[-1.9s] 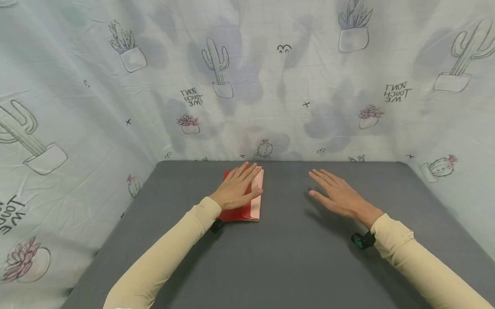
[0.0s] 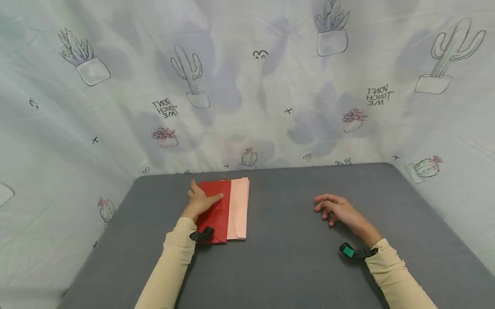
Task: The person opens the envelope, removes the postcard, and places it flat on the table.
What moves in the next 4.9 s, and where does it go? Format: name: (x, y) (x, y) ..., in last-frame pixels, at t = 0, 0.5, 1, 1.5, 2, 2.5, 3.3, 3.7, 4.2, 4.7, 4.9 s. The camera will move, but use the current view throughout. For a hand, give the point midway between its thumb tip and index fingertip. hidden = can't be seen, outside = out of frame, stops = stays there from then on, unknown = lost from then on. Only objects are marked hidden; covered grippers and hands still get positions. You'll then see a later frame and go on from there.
red envelope: (212, 211) (211, 212) (219, 205) (261, 229) (282, 253) (283, 257) stops
left hand: (202, 189) (193, 190) (192, 183) (235, 201) (259, 221) (265, 231) (276, 270) stops
right hand: (317, 203) (318, 201) (318, 202) (318, 203) (318, 202) (318, 202) (287, 242) (281, 255) (284, 256) (286, 257) (288, 258)

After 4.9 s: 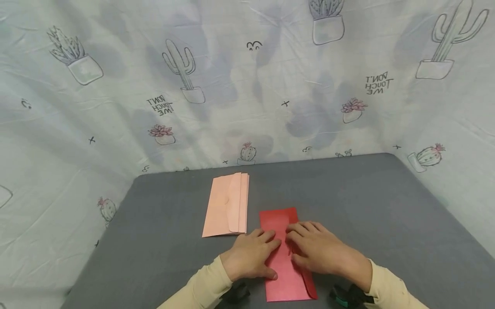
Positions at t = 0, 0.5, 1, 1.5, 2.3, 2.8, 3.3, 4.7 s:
right hand: (288, 252) (298, 246) (300, 247) (299, 244) (299, 241) (298, 243) (298, 246) (297, 235)

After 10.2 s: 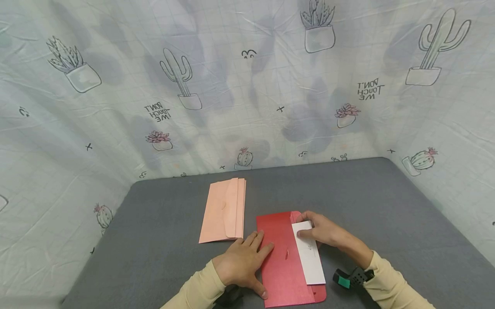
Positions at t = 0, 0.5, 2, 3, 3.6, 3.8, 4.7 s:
white postcard: (308, 251) (308, 251) (309, 246) (311, 245) stops
right hand: (296, 232) (297, 231) (299, 225) (301, 222) (303, 222) stops

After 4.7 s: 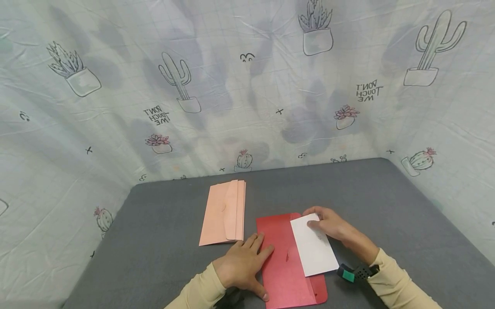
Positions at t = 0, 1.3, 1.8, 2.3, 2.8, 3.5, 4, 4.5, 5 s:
white postcard: (314, 244) (315, 240) (316, 240) (315, 239) (315, 236) (315, 229) (317, 226) (320, 220) (326, 216)
right hand: (305, 222) (310, 217) (311, 217) (311, 215) (312, 212) (315, 208) (315, 205) (322, 200) (328, 195)

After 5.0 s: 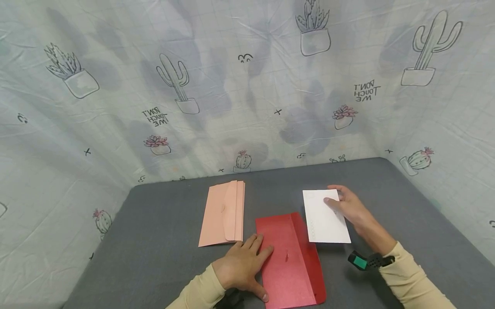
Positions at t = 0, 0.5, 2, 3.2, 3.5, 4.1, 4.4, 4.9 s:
white postcard: (325, 215) (333, 213) (346, 209) (347, 214) (346, 215) (345, 217) stops
right hand: (326, 195) (334, 192) (350, 188) (349, 194) (348, 195) (347, 197) (347, 198) (346, 202)

